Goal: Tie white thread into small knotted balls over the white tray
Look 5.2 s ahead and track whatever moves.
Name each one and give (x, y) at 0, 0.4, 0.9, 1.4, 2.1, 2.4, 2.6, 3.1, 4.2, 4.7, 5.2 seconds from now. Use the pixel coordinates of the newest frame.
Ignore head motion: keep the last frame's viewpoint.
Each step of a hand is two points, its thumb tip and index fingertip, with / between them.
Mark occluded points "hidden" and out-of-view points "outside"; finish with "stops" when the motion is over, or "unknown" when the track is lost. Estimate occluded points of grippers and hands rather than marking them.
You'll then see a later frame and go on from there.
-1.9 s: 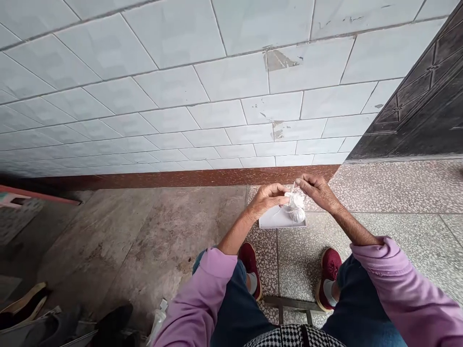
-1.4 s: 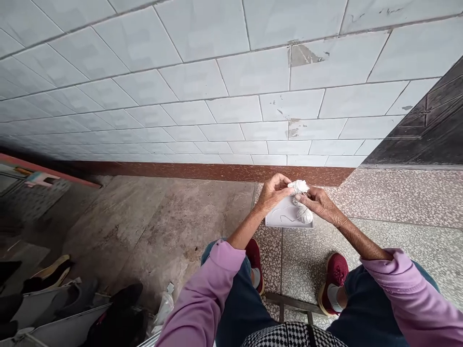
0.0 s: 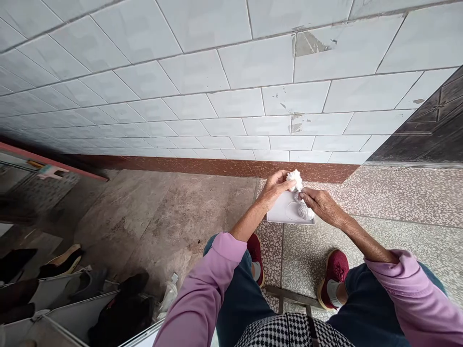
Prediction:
white knotted thread piece: (295, 179) (302, 192) (296, 180) (307, 198) (296, 184) (307, 193) (308, 192) (307, 190) (297, 184) (302, 187) (304, 190)
left hand: (297, 181)/(292, 177) (307, 198)/(301, 190) (297, 183)/(295, 172) (305, 203)/(310, 194) (299, 194)/(298, 183) (306, 198)/(304, 186) (306, 195)/(305, 187) (306, 192)/(299, 184) (300, 181)/(290, 182) (302, 187)/(296, 186) (304, 190)/(300, 189)
right hand: (300, 195)/(303, 204) (310, 183)/(319, 194) (299, 199)/(304, 206) (311, 185)/(322, 194) (301, 191)/(309, 200) (309, 183)/(317, 191) (308, 182)/(319, 191) (311, 179)/(314, 193) (303, 193)/(308, 204) (303, 192)/(308, 203) (311, 183)/(319, 195)

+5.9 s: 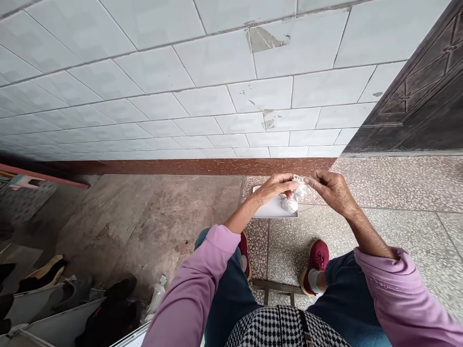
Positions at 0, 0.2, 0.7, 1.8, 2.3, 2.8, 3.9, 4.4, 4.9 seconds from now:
white knotted thread piece: (299, 187) (307, 185) (303, 176) (285, 176) (280, 169) (286, 174) (284, 171) (284, 180) (287, 179)
left hand: (300, 184)/(296, 187) (310, 183)/(306, 185) (310, 184)/(304, 179) (284, 180)/(287, 176) (282, 175)/(277, 166) (286, 180)/(285, 173) (283, 175)/(282, 167) (284, 186)/(286, 178) (284, 180)/(287, 171)
right hand: (304, 176)/(322, 188) (312, 176)/(328, 187) (319, 179)/(325, 187) (292, 170)/(305, 182) (285, 176)/(293, 187) (291, 170)/(301, 184) (285, 174)/(292, 184) (288, 171)/(303, 182) (288, 169)/(294, 178)

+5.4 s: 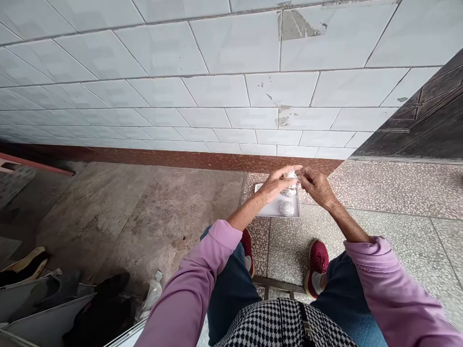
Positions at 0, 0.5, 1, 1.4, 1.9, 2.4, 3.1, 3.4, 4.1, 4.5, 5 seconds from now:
white knotted thread piece: (292, 177) (293, 181) (295, 171) (291, 170) (298, 189) (296, 182) (294, 179) (292, 172) (295, 177) (297, 176) (302, 177)
left hand: (300, 182)/(302, 166) (300, 193)/(301, 162) (297, 174)/(294, 171) (289, 169)/(288, 171) (299, 188)/(293, 188) (298, 181)/(292, 182) (300, 184)/(296, 170) (297, 175)/(292, 169) (301, 183)/(293, 177) (294, 175)/(294, 172) (299, 172)/(298, 174)
right hand: (298, 176)/(297, 178) (292, 181)/(290, 180) (301, 175)/(302, 173) (303, 174)/(311, 184) (306, 174)/(321, 183) (303, 174)/(314, 185) (302, 177)/(294, 175) (301, 178)/(299, 180) (300, 179)/(309, 191) (302, 181)/(301, 180) (299, 181)/(304, 184)

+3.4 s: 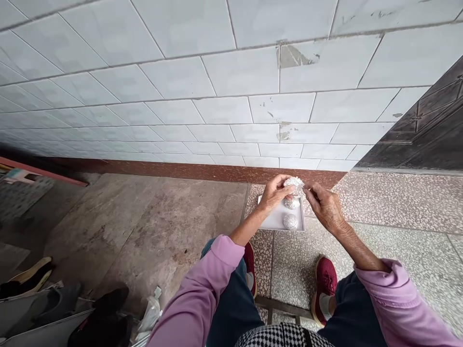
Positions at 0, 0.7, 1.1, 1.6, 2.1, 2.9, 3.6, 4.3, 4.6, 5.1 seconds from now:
white knotted thread piece: (294, 184) (297, 190) (298, 188) (304, 189) (303, 195) (297, 195) (297, 200) (298, 197) (292, 186) (290, 185)
left hand: (299, 187)/(294, 181) (303, 195)/(295, 189) (295, 188)/(296, 185) (301, 185)/(300, 187) (302, 197)/(302, 189) (302, 199)/(296, 189) (297, 207)/(296, 193) (297, 205)/(293, 191) (293, 193)/(290, 178) (294, 194)/(290, 182)
right hand: (303, 190)/(301, 193) (302, 192)/(311, 204) (304, 194)/(303, 193) (300, 194)/(306, 197) (307, 186)/(311, 191) (306, 183)/(314, 194) (300, 183)/(311, 195) (298, 186)/(311, 198) (299, 185)/(303, 197) (293, 193)/(301, 203)

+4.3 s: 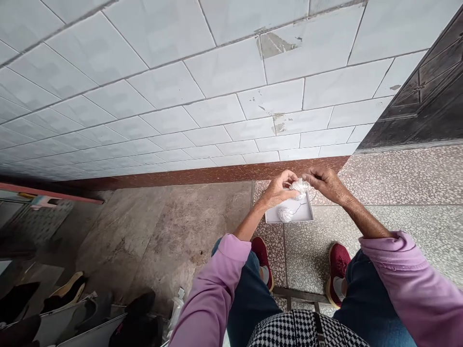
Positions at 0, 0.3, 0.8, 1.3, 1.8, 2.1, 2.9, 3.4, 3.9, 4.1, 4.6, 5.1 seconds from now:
white knotted thread piece: (300, 186) (293, 176) (290, 175) (296, 179) (286, 173) (300, 182) (294, 175) (287, 174) (288, 179) (303, 189) (288, 171) (305, 188)
left hand: (300, 194)/(295, 182) (294, 183)/(290, 169) (296, 184)/(290, 173) (294, 185)/(295, 170) (292, 180)/(287, 169) (298, 189)/(299, 175) (296, 176)/(294, 169) (289, 173)/(286, 169) (297, 182)/(292, 177) (306, 191)/(306, 184) (291, 173)/(288, 167) (304, 194)/(306, 179)
right hand: (299, 176)/(313, 186) (299, 174)/(306, 186) (294, 183)/(304, 192) (300, 173)/(308, 180) (288, 191)/(292, 199) (305, 172)/(307, 176) (294, 181)/(290, 174) (292, 180)/(286, 172) (293, 185)/(301, 195) (305, 172)/(320, 181) (295, 186)/(302, 195) (305, 173)/(311, 178)

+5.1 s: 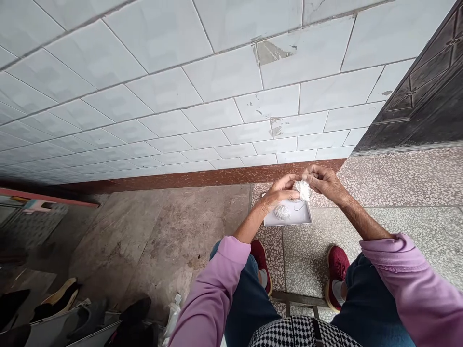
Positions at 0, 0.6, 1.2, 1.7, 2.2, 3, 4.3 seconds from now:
white knotted thread piece: (302, 190) (291, 173) (284, 173) (299, 184) (287, 177) (289, 175) (291, 179)
left hand: (301, 196)/(303, 181) (292, 178)/(288, 169) (286, 171)/(284, 171) (299, 184)/(298, 182) (292, 178)/(288, 171) (288, 174)/(285, 169) (294, 183)/(290, 176)
right hand: (301, 175)/(308, 180) (290, 184)/(289, 178) (289, 185)/(290, 191) (302, 172)/(311, 181) (287, 192)/(297, 201) (291, 183)/(299, 192) (295, 179)/(305, 189)

